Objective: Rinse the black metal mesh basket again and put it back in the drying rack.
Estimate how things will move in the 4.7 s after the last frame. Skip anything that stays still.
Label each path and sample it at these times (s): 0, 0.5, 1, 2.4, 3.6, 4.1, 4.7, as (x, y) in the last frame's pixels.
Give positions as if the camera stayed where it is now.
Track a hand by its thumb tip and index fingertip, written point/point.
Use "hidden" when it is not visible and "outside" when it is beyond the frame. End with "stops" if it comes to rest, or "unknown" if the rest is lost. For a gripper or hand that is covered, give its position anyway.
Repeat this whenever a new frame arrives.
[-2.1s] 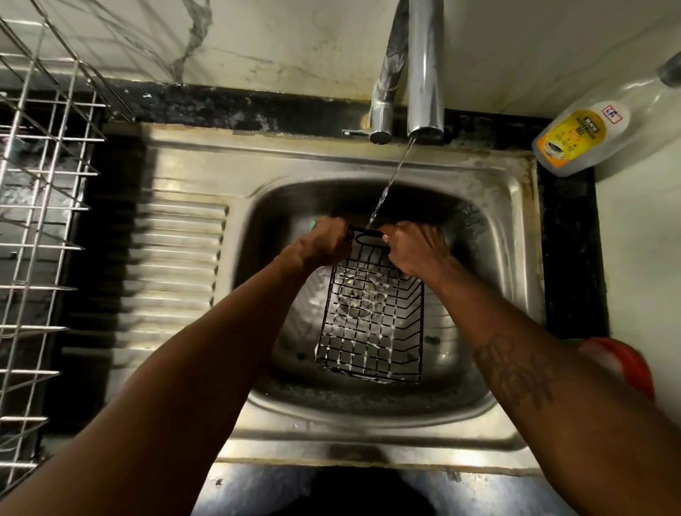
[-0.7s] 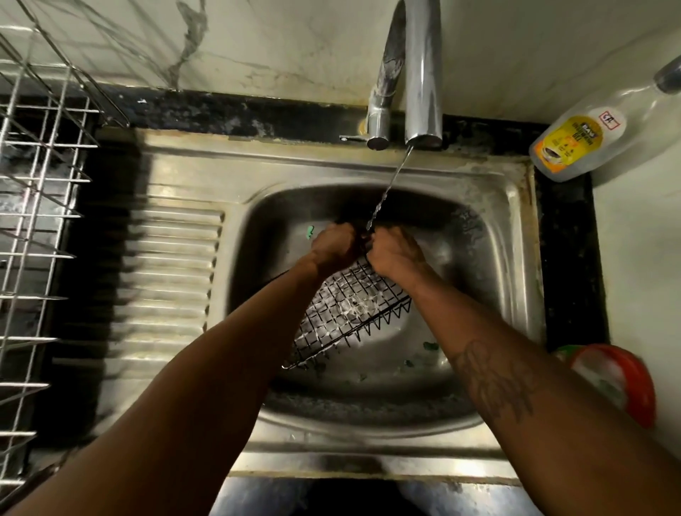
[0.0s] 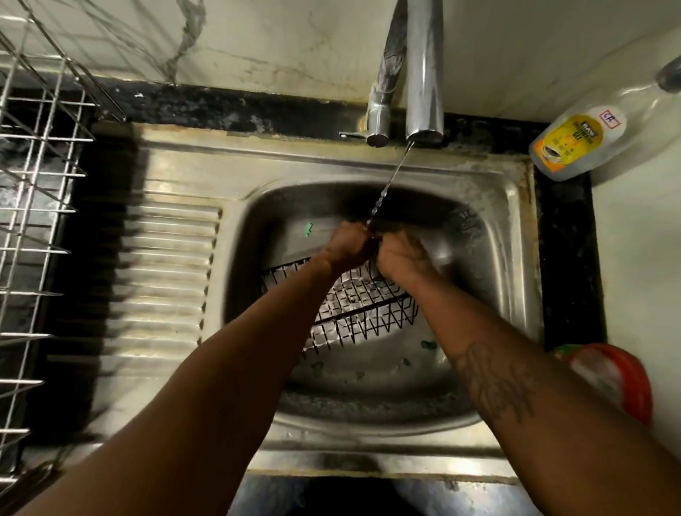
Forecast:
black wire mesh basket: (349, 298) (343, 290) (356, 288) (385, 290) (368, 325) (353, 318) (378, 311)
left hand: (375, 241)/(370, 244) (349, 240)/(348, 239) (372, 239)/(366, 240) (367, 239)/(356, 243) (370, 244)/(363, 247) (362, 249)/(361, 245) (352, 244)/(359, 234)
right hand: (385, 248)/(384, 252) (391, 243)/(389, 244) (390, 236)/(386, 250) (405, 251)/(388, 246) (376, 248)/(368, 231) (371, 251)/(373, 247) (392, 235)/(395, 228)

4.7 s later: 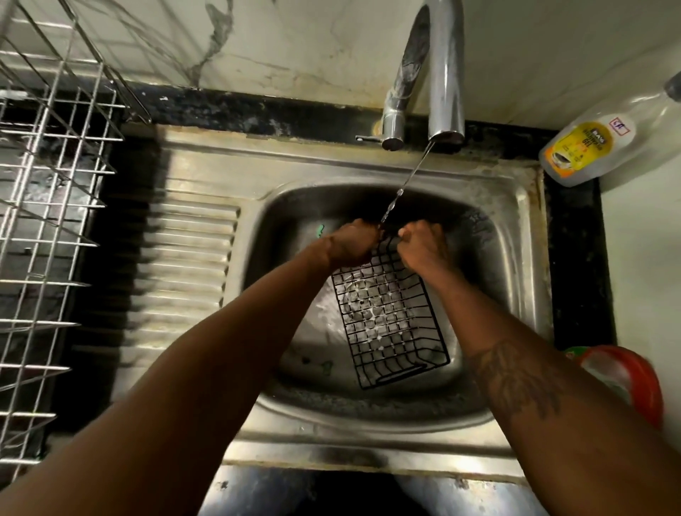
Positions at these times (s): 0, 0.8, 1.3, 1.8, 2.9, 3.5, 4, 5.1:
black wire mesh basket: (387, 312) (400, 309) (388, 307) (387, 276) (396, 260) (377, 258) (366, 257) (397, 264)
left hand: (363, 246)/(369, 236) (357, 247)/(366, 236) (354, 244)/(350, 247) (329, 229)/(330, 244) (326, 219)/(328, 233) (310, 220)/(314, 238) (298, 222)/(304, 237) (322, 227)/(328, 237)
right hand: (403, 238)/(405, 231) (417, 244)/(417, 239) (394, 234)/(395, 235) (371, 253)/(368, 257) (359, 234)/(354, 229) (367, 251)/(362, 249) (376, 236)/(372, 232) (364, 267)/(358, 260)

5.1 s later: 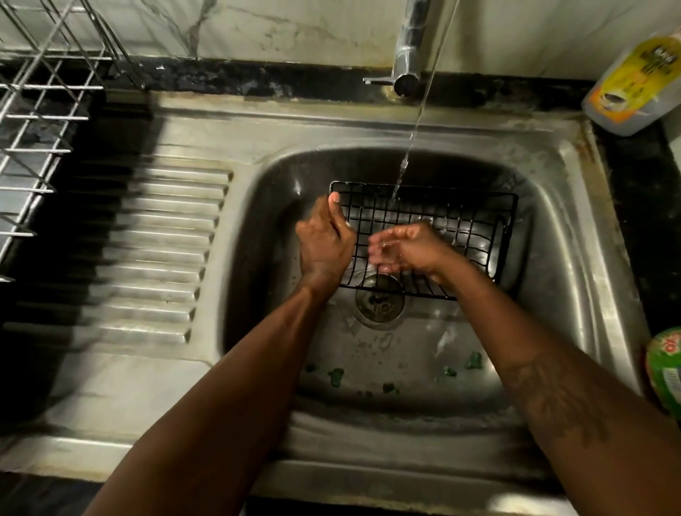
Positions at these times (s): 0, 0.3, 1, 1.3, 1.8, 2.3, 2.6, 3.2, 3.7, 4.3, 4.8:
black wire mesh basket: (418, 239) (428, 242) (410, 239) (376, 235) (379, 236) (380, 239) (371, 233) (367, 224) (374, 219) (387, 234) (404, 236)
left hand: (328, 197)/(336, 212) (335, 197)/(342, 214) (327, 199)/(330, 212) (295, 197)/(297, 213) (295, 198)/(296, 209) (294, 198)/(295, 201) (289, 191)/(290, 193) (290, 179)/(286, 170) (289, 181)/(281, 163) (302, 192)/(306, 207) (313, 193)/(323, 210)
right hand: (379, 253)/(372, 245) (384, 245)/(377, 235) (400, 214)/(396, 207) (370, 259)/(367, 257) (370, 248)/(362, 247) (388, 240)/(374, 240) (393, 236)/(375, 228) (387, 228)/(378, 240) (391, 236)/(382, 244) (376, 252)/(370, 247) (373, 259)/(368, 256)

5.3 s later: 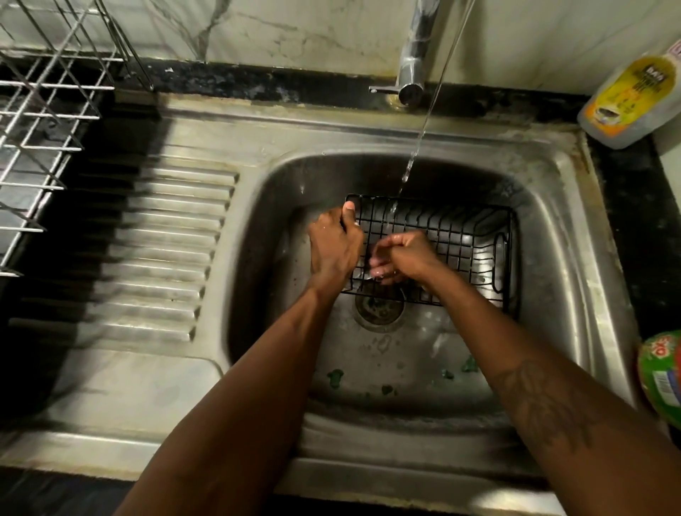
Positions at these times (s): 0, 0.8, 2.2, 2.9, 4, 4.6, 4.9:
black wire mesh basket: (428, 253) (426, 297) (401, 231) (424, 243) (416, 231) (368, 227) (373, 226)
left hand: (346, 204)/(354, 228) (370, 224)/(363, 228) (361, 164)/(357, 190) (400, 193)/(395, 215) (395, 184)/(385, 204) (326, 146)/(320, 191) (324, 146)/(326, 188)
right hand: (379, 243)/(377, 242) (386, 219)/(377, 207) (384, 168)/(398, 194) (407, 169)/(407, 167) (410, 186)/(407, 198) (382, 173)/(392, 202) (363, 196)/(369, 197)

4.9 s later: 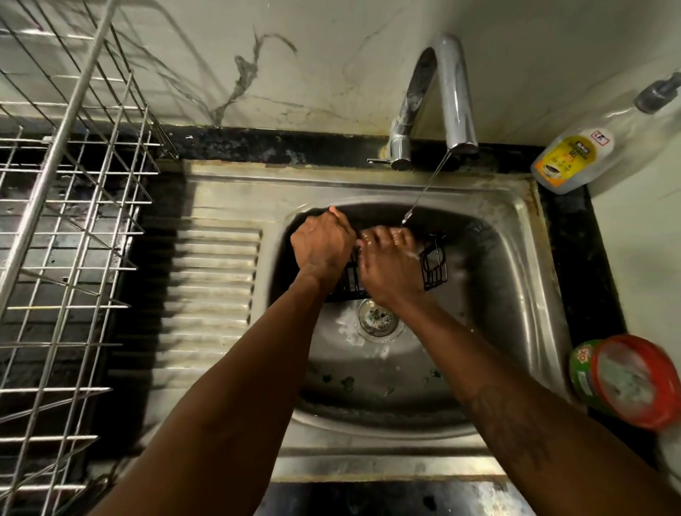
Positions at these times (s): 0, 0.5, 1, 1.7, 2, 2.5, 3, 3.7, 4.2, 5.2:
black wire mesh basket: (375, 266) (375, 265) (366, 272) (374, 273) (396, 272) (414, 278) (410, 254) (393, 248) (388, 243) (392, 251)
left hand: (332, 206)/(333, 235) (334, 207)/(336, 237) (320, 219)/(329, 253) (324, 219)/(330, 249) (370, 216)/(364, 242) (373, 228)/(372, 261) (433, 203)/(422, 199) (455, 202)/(437, 219) (430, 245)/(418, 219) (401, 169)/(388, 191)
right hand: (366, 244)/(369, 240) (401, 215)/(412, 240) (379, 215)/(399, 241) (366, 235)/(374, 250) (393, 227)/(407, 248) (393, 226)/(400, 253) (421, 189)/(415, 212) (454, 186)/(430, 215) (455, 189)/(426, 217) (423, 191)/(414, 200)

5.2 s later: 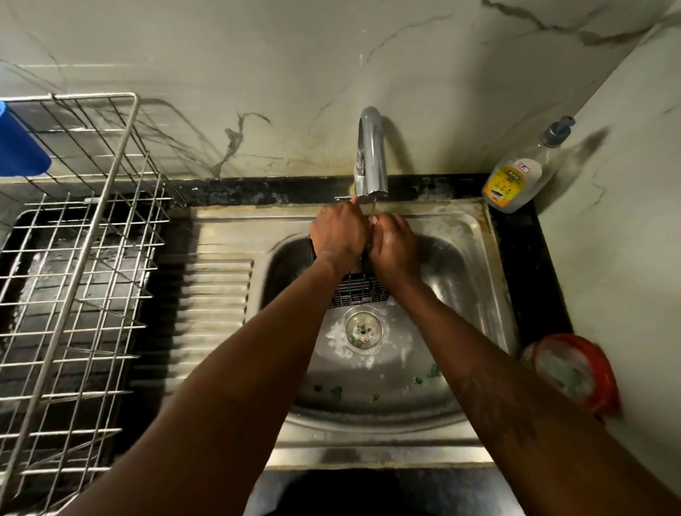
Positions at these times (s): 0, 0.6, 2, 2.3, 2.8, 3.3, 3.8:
black wire mesh basket: (358, 271) (355, 274) (383, 271) (390, 274) (362, 277) (361, 277) (374, 277)
left hand: (359, 204)/(352, 222) (322, 212)/(328, 236) (356, 220)/(364, 229) (381, 215)/(383, 243) (378, 203)/(381, 241) (342, 234)/(345, 270) (335, 238)/(336, 271)
right hand: (377, 221)/(373, 228) (355, 230)/(353, 233) (372, 200)/(378, 226) (392, 204)/(397, 231) (393, 205)/(389, 243) (380, 204)/(382, 228) (420, 203)/(415, 242)

